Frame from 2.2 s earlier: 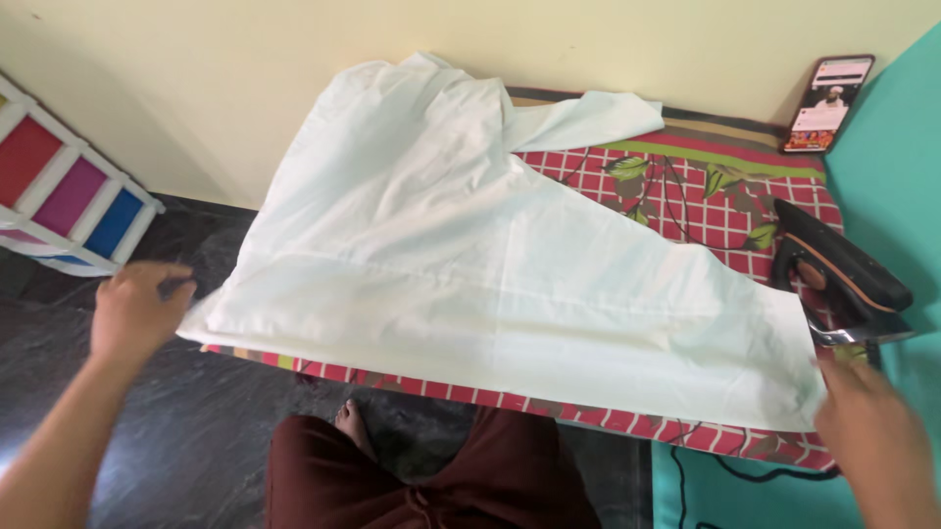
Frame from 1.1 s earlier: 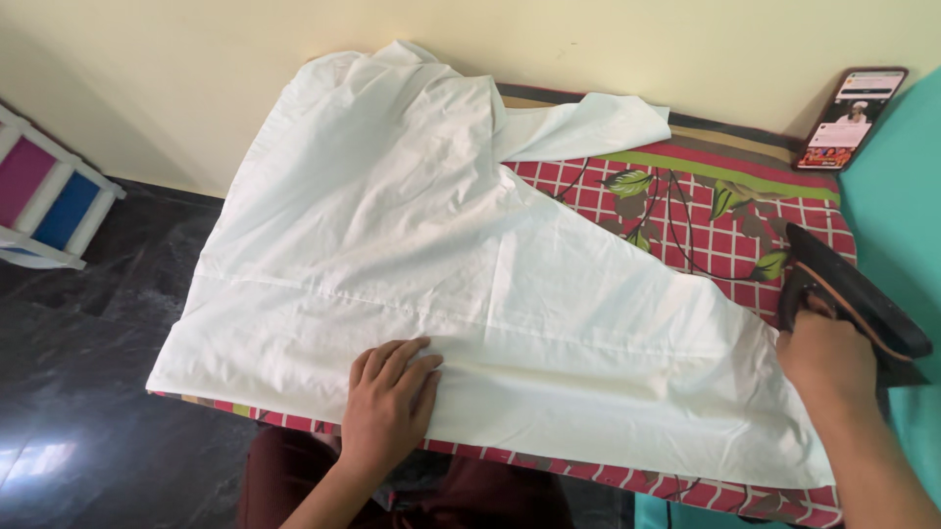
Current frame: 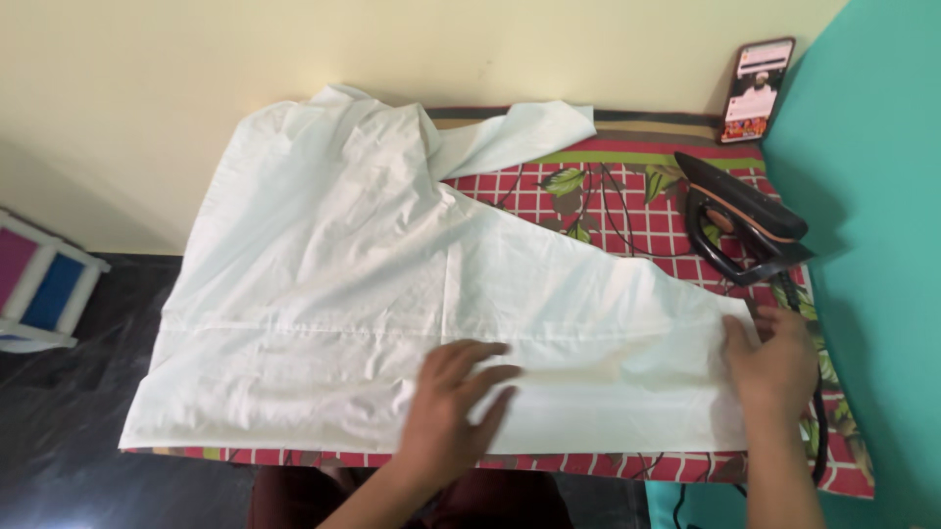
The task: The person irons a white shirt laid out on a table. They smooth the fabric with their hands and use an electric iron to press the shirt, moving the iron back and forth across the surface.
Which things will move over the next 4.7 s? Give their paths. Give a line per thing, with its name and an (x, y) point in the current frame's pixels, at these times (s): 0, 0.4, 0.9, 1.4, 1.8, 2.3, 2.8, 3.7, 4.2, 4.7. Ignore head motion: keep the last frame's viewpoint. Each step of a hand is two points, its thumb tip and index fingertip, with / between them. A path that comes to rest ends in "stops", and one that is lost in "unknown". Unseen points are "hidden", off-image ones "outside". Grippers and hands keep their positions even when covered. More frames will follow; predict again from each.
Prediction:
white garment: (409, 301) (417, 302) (439, 309) (440, 318) (432, 313) (426, 324) (414, 323) (413, 327) (412, 301) (424, 287)
left hand: (510, 392)/(512, 374) (715, 370)/(736, 324) (733, 347)/(750, 343) (760, 371)/(782, 361) (713, 383)/(727, 355) (694, 357)/(693, 349) (676, 367)/(670, 354) (481, 244)/(489, 223) (422, 195)/(433, 188) (423, 161)/(411, 159)
right hand: (729, 320)/(758, 317) (740, 353)/(767, 358) (759, 373)/(778, 367) (772, 389)/(796, 377) (792, 427)/(814, 425) (848, 450)/(872, 455) (855, 411)/(873, 413) (815, 357)/(834, 357) (784, 303)/(802, 299) (759, 313)/(776, 309)

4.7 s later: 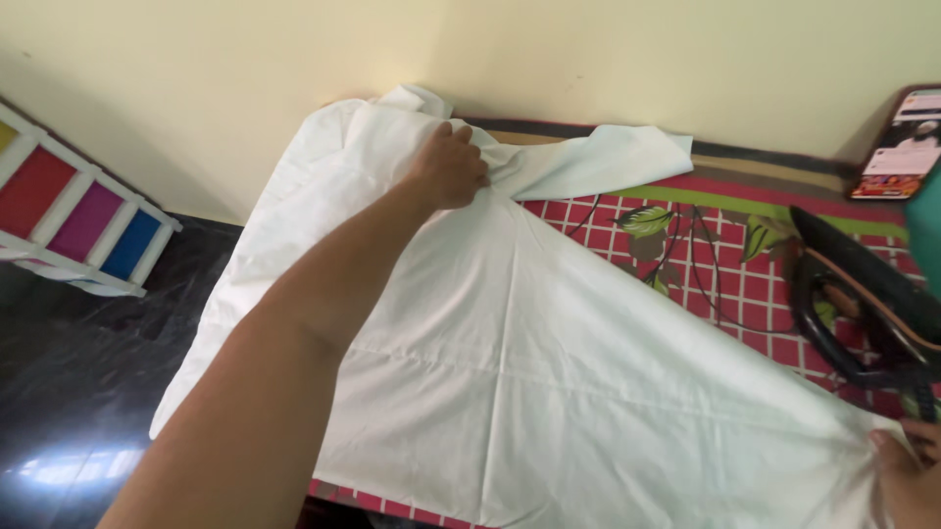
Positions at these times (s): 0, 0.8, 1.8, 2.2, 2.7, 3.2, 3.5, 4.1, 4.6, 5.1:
white garment: (463, 323) (466, 327) (469, 329) (474, 313) (472, 322) (448, 307) (444, 305) (440, 292) (446, 300) (433, 282)
left hand: (483, 185)/(471, 181) (726, 410)/(730, 395) (185, 379)/(179, 396) (195, 360)/(186, 382) (203, 313)/(213, 340) (247, 181)/(256, 208) (275, 159)/(283, 164) (253, 123)/(255, 124) (246, 182)/(249, 187) (183, 316)/(206, 328)
right hand: (870, 423)/(896, 423) (870, 476)/(930, 495) (921, 493)/outside (828, 387)/(833, 371) (818, 333)/(831, 306) (516, 201)/(515, 157) (512, 127)/(526, 127) (474, 115)/(476, 116) (462, 160)/(483, 165) (442, 336)/(445, 287)

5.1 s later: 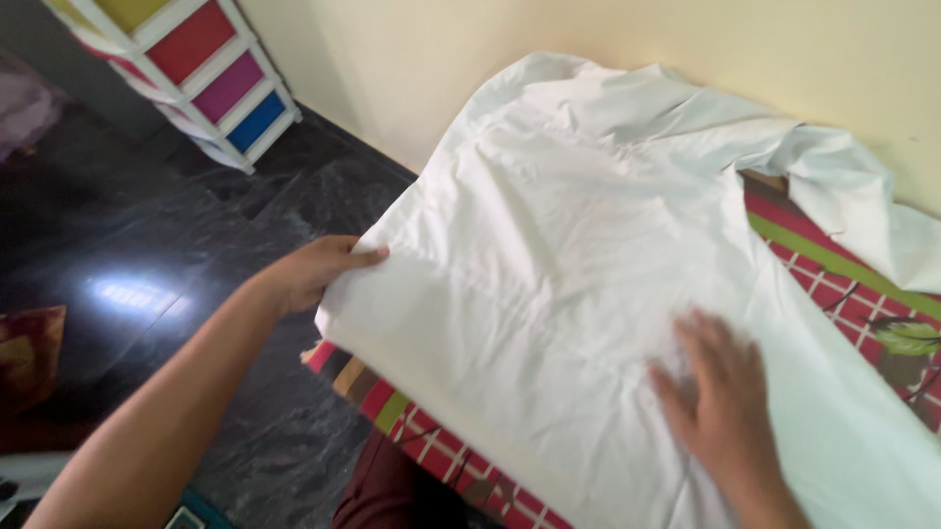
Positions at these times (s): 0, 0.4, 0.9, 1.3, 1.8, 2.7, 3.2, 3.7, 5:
white garment: (625, 301) (646, 315) (644, 383) (644, 383) (644, 383) (667, 380) (683, 389) (689, 400) (679, 373)
left hand: (386, 244)/(387, 260) (362, 279)/(341, 280) (506, 508)/(521, 503) outside outside outside outside outside (750, 279)/(757, 259)
right hand: (655, 375)/(680, 325) (648, 454)/(657, 401) outside outside outside outside outside outside unknown

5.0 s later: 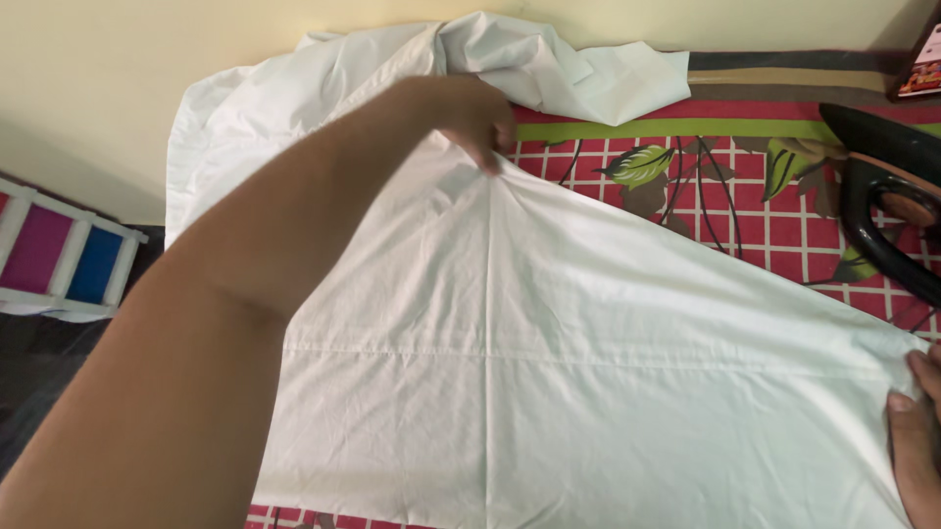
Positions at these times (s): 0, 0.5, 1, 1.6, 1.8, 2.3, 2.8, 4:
white garment: (441, 309) (446, 304) (444, 303) (459, 305) (464, 300) (464, 298) (472, 297) (434, 305)
left hand: (494, 179)/(503, 155) (457, 116)/(431, 108) (453, 102)/(444, 93) (754, 305)/(729, 272) (770, 275)/(755, 262) (783, 257)/(777, 248) (815, 289)/(801, 279) (801, 278)/(765, 261)

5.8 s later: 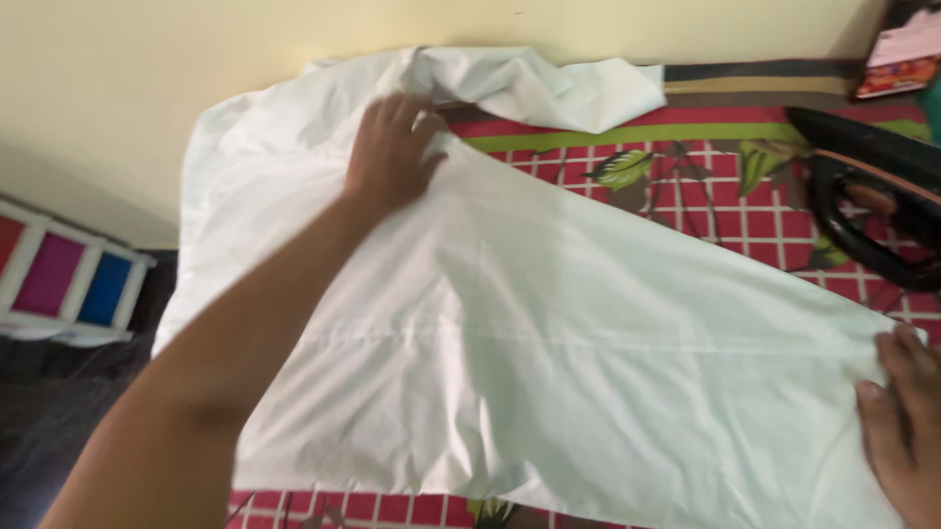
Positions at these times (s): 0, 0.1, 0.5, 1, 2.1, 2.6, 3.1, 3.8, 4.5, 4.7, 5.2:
white garment: (441, 301) (440, 294) (449, 264) (426, 285) (462, 277) (444, 266) (448, 272) (444, 272) (458, 254) (460, 264) (426, 280)
left hand: (442, 158)/(440, 130) (369, 242)/(356, 218) (163, 385)/(186, 397) (141, 384)/(124, 386) (168, 215)/(200, 216) (181, 160)/(211, 168) (205, 156)/(222, 160) (168, 352)/(179, 364) (122, 379)/(131, 376) (119, 391)/(94, 382) (589, 488)/(601, 433)

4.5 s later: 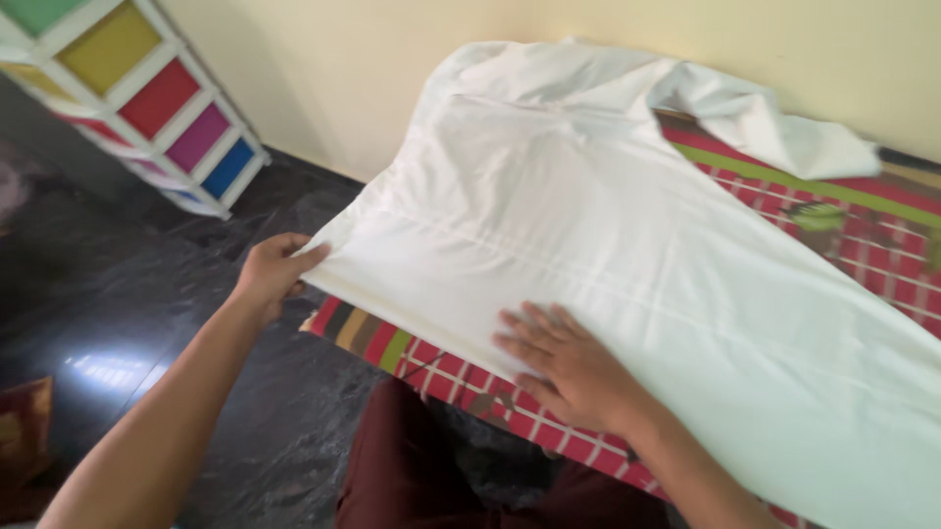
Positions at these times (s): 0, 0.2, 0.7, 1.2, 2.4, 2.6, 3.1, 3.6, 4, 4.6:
left hand: (325, 249)/(321, 250) (324, 257)/(308, 241) (758, 484)/(771, 445) (817, 521)/(839, 460) (827, 420)/(822, 390) (830, 424)/(823, 392) (921, 527)/(937, 494) outside outside (907, 431)/(903, 369)
right hand: (517, 379)/(498, 331) (518, 431)/(508, 382) (901, 508)/outside outside outside outside outside outside outside outside

